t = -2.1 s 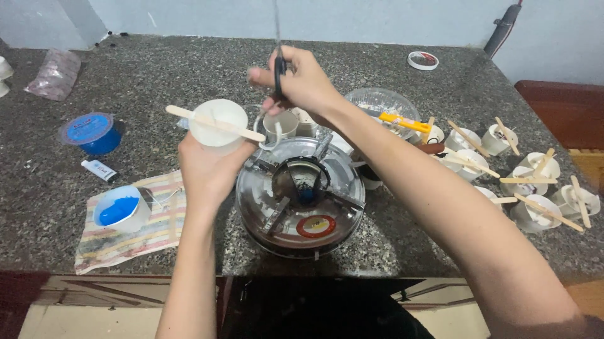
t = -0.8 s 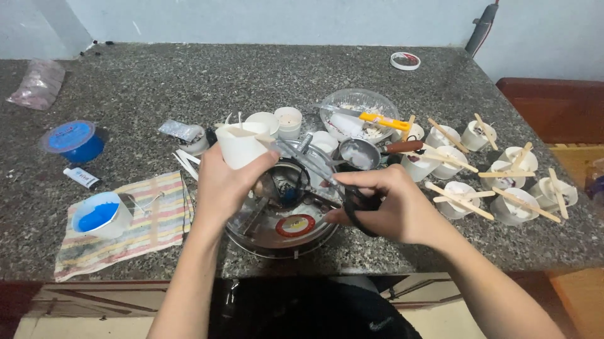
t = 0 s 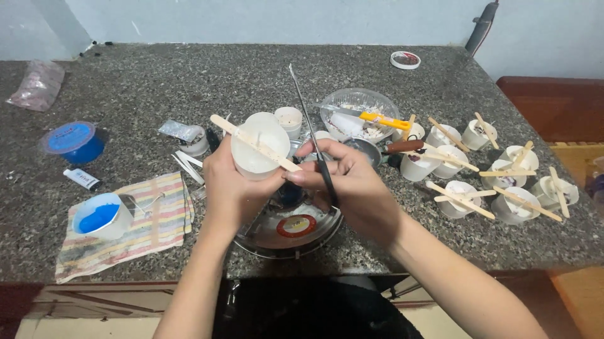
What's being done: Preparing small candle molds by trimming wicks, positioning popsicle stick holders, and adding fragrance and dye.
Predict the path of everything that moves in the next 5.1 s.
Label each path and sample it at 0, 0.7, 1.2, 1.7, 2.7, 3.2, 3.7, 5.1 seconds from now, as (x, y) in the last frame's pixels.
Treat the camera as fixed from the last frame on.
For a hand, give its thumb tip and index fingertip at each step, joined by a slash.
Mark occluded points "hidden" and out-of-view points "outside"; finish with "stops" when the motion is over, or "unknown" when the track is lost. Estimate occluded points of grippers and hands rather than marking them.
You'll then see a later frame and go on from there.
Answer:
white paper cup with wick: (261, 151) (260, 152) (258, 150) (260, 151) (225, 136) stops
wooden popsicle stick: (256, 144) (256, 149) (257, 149) (248, 144) (212, 135) (223, 130) (226, 129) (217, 136)
black-handled scissors: (316, 146) (319, 147) (320, 145) (312, 140) (306, 177) (313, 178) (293, 185) (308, 192)
left hand: (283, 169)/(250, 146) (285, 169)/(249, 128) (284, 164)/(248, 127) (287, 166)/(248, 127) (256, 143)/(204, 113) (257, 148)/(219, 118) (266, 143)/(235, 124) (244, 146)/(207, 111)
right hand: (292, 179)/(297, 155) (293, 174)/(304, 162) (294, 174)/(304, 160) (285, 169)/(296, 157) (297, 211)/(306, 183) (325, 204)/(323, 176) (290, 223)/(295, 198) (294, 215)/(292, 211)

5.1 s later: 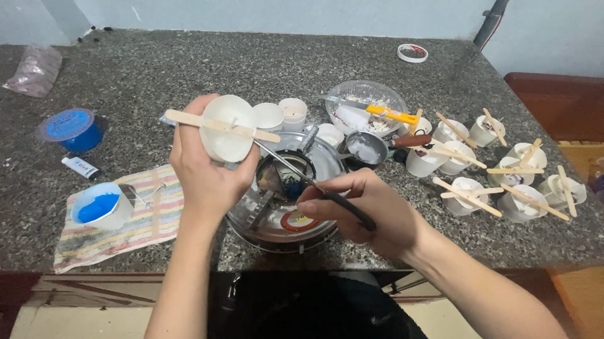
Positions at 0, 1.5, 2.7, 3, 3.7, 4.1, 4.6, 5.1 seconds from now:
white paper cup with wick: (227, 129) (249, 145) (237, 132) (239, 133) (247, 141) (254, 139) (271, 150) (276, 154)
wooden popsicle stick: (223, 126) (251, 145) (234, 129) (234, 131) (241, 136) (248, 134) (263, 135) (271, 140)
black-handled scissors: (316, 186) (324, 184) (321, 192) (320, 190) (315, 186) (334, 147) (294, 163) (303, 176)
left hand: (250, 137)/(213, 99) (257, 141)/(247, 117) (259, 145)/(228, 103) (260, 146)/(229, 105) (264, 149)/(242, 113) (271, 159)/(246, 115) (301, 179)/(272, 152) (306, 182)/(279, 157)
right hand: (301, 209)/(299, 205) (321, 206)/(318, 203) (315, 214)/(319, 214) (314, 216)/(317, 214) (307, 214)/(310, 210) (309, 180)/(318, 166) (307, 163)/(302, 162) (301, 170)/(309, 174)

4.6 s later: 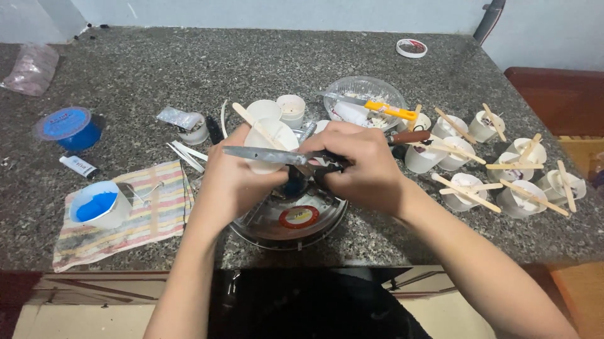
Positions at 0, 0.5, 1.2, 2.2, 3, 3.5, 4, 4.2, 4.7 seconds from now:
white paper cup with wick: (270, 145) (274, 149) (274, 149) (258, 134) (256, 134) (254, 135) (256, 138) (258, 139) (259, 142)
black-handled scissors: (293, 157) (301, 171) (304, 168) (340, 120) (336, 130) (342, 126) (351, 118) (355, 117) (349, 123)
left hand: (299, 174)/(270, 147) (305, 177)/(278, 152) (304, 176)/(278, 149) (278, 152)/(250, 106) (274, 153)/(245, 108) (274, 152)/(245, 111) (275, 144)/(249, 115) (276, 144)/(252, 116) (278, 147)/(254, 118)
right hand: (306, 158)/(301, 157) (299, 164)/(307, 168) (302, 168)/(311, 167) (295, 151)/(319, 140) (302, 153)/(323, 143) (304, 150)/(329, 141) (310, 147)/(340, 137) (312, 146)/(343, 137) (309, 151)/(338, 142)

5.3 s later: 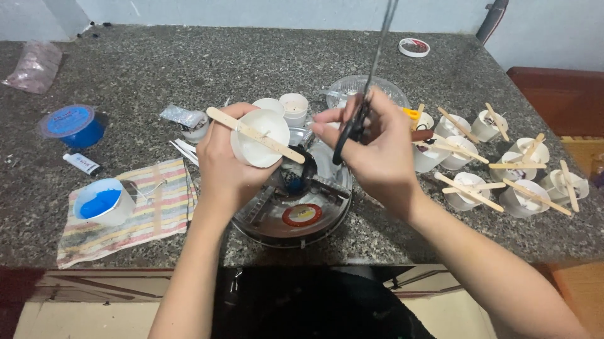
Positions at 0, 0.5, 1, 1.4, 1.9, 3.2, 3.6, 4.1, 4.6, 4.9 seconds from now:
white paper cup with wick: (260, 138) (260, 139) (262, 139) (261, 141) (261, 144) (267, 148) (273, 148) (272, 177) (322, 155) (327, 162)
wooden popsicle stick: (256, 135) (251, 129) (251, 128) (250, 127) (252, 127) (260, 137) (268, 146) (265, 178) (320, 149) (327, 157)
black-handled scissors: (366, 92) (296, 106) (298, 118) (298, 127) (287, 125) (297, 87) (322, 84) (325, 146) (375, 153) (377, 153)
left hand: (280, 152)/(254, 114) (282, 154)/(261, 114) (286, 150)/(263, 115) (284, 152)/(262, 116) (284, 153)/(259, 123) (298, 154)/(272, 121) (298, 170)/(266, 123) (299, 211)/(303, 163) (320, 180)/(314, 131) (322, 186)/(318, 133)
right hand: (309, 131)/(339, 130) (273, 129)/(294, 129) (280, 135)/(289, 131) (278, 141)/(300, 133) (282, 152)/(300, 137) (269, 139)/(309, 132) (288, 127)/(314, 109) (317, 148)/(294, 155) (347, 165)/(326, 135) (364, 167)/(311, 139)

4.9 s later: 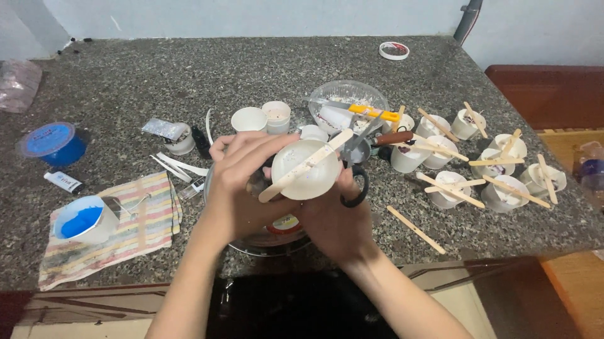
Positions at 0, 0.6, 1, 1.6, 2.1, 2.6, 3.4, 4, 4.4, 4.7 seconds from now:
white paper cup with wick: (306, 169) (312, 160) (290, 188) (289, 212) (299, 209) (301, 205) (300, 211) (306, 191) (312, 167) (314, 166)
wooden popsicle stick: (306, 165) (315, 155) (290, 184) (284, 208) (289, 212) (293, 208) (284, 209) (298, 194) (305, 159) (310, 155)
black-handled scissors: (353, 158) (361, 160) (334, 158) (316, 169) (319, 167) (319, 164) (319, 168) (329, 154) (356, 140) (358, 141)
left hand: (304, 193)/(296, 142) (297, 188)/(278, 137) (272, 160)/(280, 152) (270, 176)/(263, 193) (275, 182)/(273, 192) (283, 183)/(282, 188) (283, 176)/(266, 199) (269, 169)/(272, 168) (307, 200)/(280, 170) (303, 188)/(295, 164)
right hand: (339, 173)/(289, 148) (334, 168)/(319, 137) (310, 176)/(291, 170) (295, 188)/(291, 190) (301, 183)/(289, 193) (305, 175)/(308, 194) (296, 182)/(303, 193) (315, 164)/(294, 178) (330, 151)/(323, 155) (333, 149)/(322, 152)

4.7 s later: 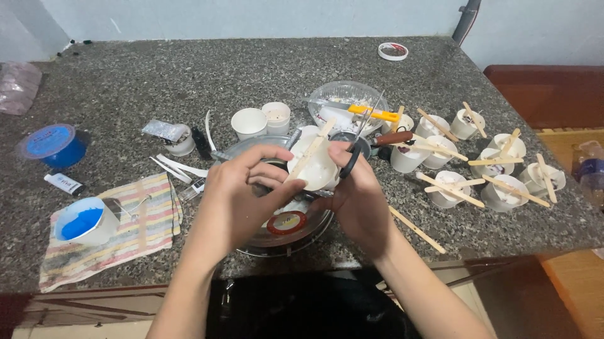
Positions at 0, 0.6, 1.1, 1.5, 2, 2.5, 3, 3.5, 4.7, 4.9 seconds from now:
white paper cup with wick: (313, 165) (299, 194) (301, 201) (306, 199) (309, 203) (316, 197) (312, 198) (314, 198) (317, 214) (319, 214)
wooden popsicle stick: (310, 153) (291, 197) (299, 212) (307, 211) (311, 203) (322, 193) (325, 189) (322, 190) (324, 207) (325, 207)
black-handled scissors: (358, 139) (318, 159) (308, 162) (304, 159) (301, 164) (306, 161) (315, 160) (312, 159) (316, 170) (316, 170)
left hand: (303, 187)/(294, 163) (280, 171)/(282, 159) (274, 176)/(281, 175) (275, 199)/(284, 177) (266, 193)/(285, 171) (276, 177)/(283, 167) (270, 167)/(280, 165) (264, 164)/(277, 161) (264, 168)/(288, 167) (262, 168)/(289, 168)
right hand: (332, 148)/(321, 151) (303, 165)/(297, 182) (300, 166)/(290, 198) (304, 161)/(286, 196) (304, 166)/(284, 206) (314, 158)/(294, 201) (329, 155)/(278, 187) (323, 160)/(277, 197) (321, 175)/(284, 209) (322, 177)/(285, 210)

